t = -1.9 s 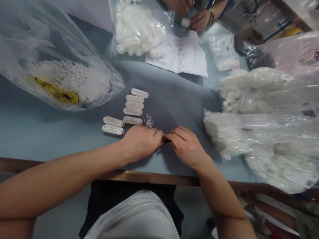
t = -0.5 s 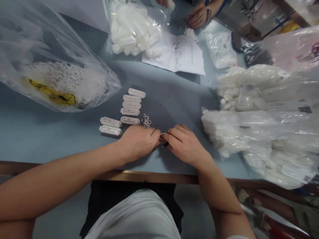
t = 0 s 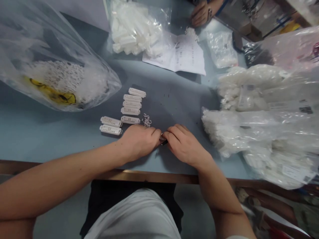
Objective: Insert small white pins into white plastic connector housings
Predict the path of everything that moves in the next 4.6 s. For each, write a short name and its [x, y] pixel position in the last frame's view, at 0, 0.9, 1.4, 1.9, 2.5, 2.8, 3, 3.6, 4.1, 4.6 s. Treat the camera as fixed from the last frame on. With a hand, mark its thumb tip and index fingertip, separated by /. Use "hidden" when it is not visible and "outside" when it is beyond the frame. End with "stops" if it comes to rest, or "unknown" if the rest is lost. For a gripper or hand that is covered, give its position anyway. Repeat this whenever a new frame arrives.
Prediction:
white plastic connector housing: [162, 136] [163, 137] [163, 135] [165, 135] [168, 140] [169, 147] [169, 152] [167, 141] [165, 137] [166, 136]
black pen-like tool: [164, 142] [167, 141] [164, 146] [172, 148] [182, 128] [163, 126] [154, 126] [177, 123] [188, 134] [182, 138]
small white pin: hidden hidden hidden hidden hidden hidden [150, 128] [173, 122] [175, 133] [175, 139]
left hand: [160, 137]/[153, 139] [160, 138]/[153, 138] [159, 137]/[153, 139] [162, 138]/[154, 138] [163, 144]/[155, 141] [162, 149]/[155, 146] [158, 150]/[154, 152] [161, 145]/[153, 143] [161, 141]/[156, 134] [162, 139]/[156, 136]
right hand: [168, 139]/[164, 139] [171, 137]/[162, 136] [168, 140]/[163, 139] [170, 142]/[165, 136] [176, 128]/[170, 124] [158, 127]/[155, 127] [151, 128]/[151, 128] [173, 126]/[171, 126] [180, 134]/[175, 134] [185, 137]/[175, 138]

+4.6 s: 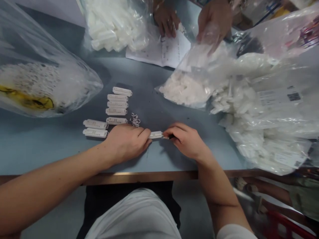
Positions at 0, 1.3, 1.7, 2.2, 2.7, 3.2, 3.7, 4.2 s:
white plastic connector housing: [156, 135] [154, 135] [155, 136] [159, 154] [158, 154] [155, 136] stops
black pen-like tool: [171, 136] [169, 145] [175, 144] [152, 130] [148, 129] [173, 131] [165, 139] [162, 142]
small white pin: hidden hidden hidden hidden [142, 131] [164, 134] hidden hidden
left hand: [151, 139]/[145, 136] [151, 140]/[144, 138] [151, 140]/[144, 138] [150, 154]/[146, 156] [148, 154]/[146, 155] [151, 141]/[143, 140] stops
right hand: [175, 134]/[164, 137] [166, 139]/[161, 138] [169, 136]/[163, 135] [151, 130]/[145, 131] [148, 130]/[144, 130] [166, 131]/[163, 132] [168, 136]/[160, 137] [165, 139]/[159, 137]

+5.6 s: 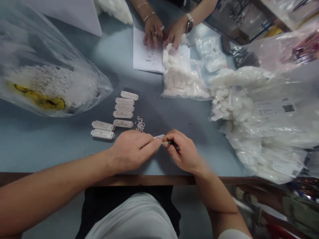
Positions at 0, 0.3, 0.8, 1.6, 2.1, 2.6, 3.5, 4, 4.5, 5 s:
black pen-like tool: [172, 143] [173, 143] [183, 139] [169, 145] [168, 146] [167, 147] [172, 147] [186, 133] [183, 135] [180, 133]
small white pin: hidden [161, 145] [171, 137] hidden hidden hidden hidden hidden hidden hidden
left hand: [156, 145]/[156, 145] [157, 148]/[157, 148] [159, 145]/[156, 138] [157, 145]/[150, 142] [157, 145]/[149, 142] [158, 146]/[150, 143] [156, 142]/[149, 140] [154, 142]/[157, 136] stops
right hand: [166, 143]/[163, 143] [163, 145]/[163, 144] [173, 137]/[170, 137] [172, 141]/[165, 142] [170, 143]/[164, 140] [171, 143]/[164, 143] [169, 142]/[163, 139] [181, 128]/[173, 133] [172, 135]/[171, 137] [169, 134]/[169, 135]

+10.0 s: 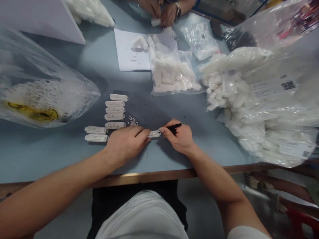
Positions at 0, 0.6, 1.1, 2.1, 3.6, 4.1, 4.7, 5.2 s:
black pen-like tool: [172, 127] [170, 129] [172, 127] [171, 128] [170, 129] [168, 128] [167, 129] [165, 131]
right hand: [159, 128]/[163, 131] [157, 129]/[160, 132] [158, 128]/[163, 131] [158, 128]/[162, 132] [156, 129]/[160, 133] [156, 128]/[160, 132] [153, 130]/[157, 132] [153, 131]/[156, 135]

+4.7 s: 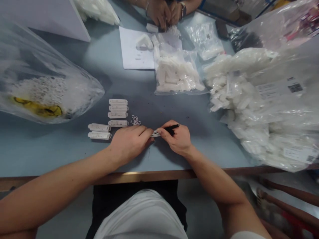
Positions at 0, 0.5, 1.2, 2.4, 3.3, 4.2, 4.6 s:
black pen-like tool: [170, 128] [168, 130] [170, 129] [169, 128] [166, 131] [180, 119] [179, 117]
right hand: [156, 129]/[159, 131] [156, 130]/[159, 135] [155, 129]/[158, 132] [155, 129]/[158, 132] [152, 131]/[157, 136] [170, 117]/[168, 116] [170, 114]/[167, 115]

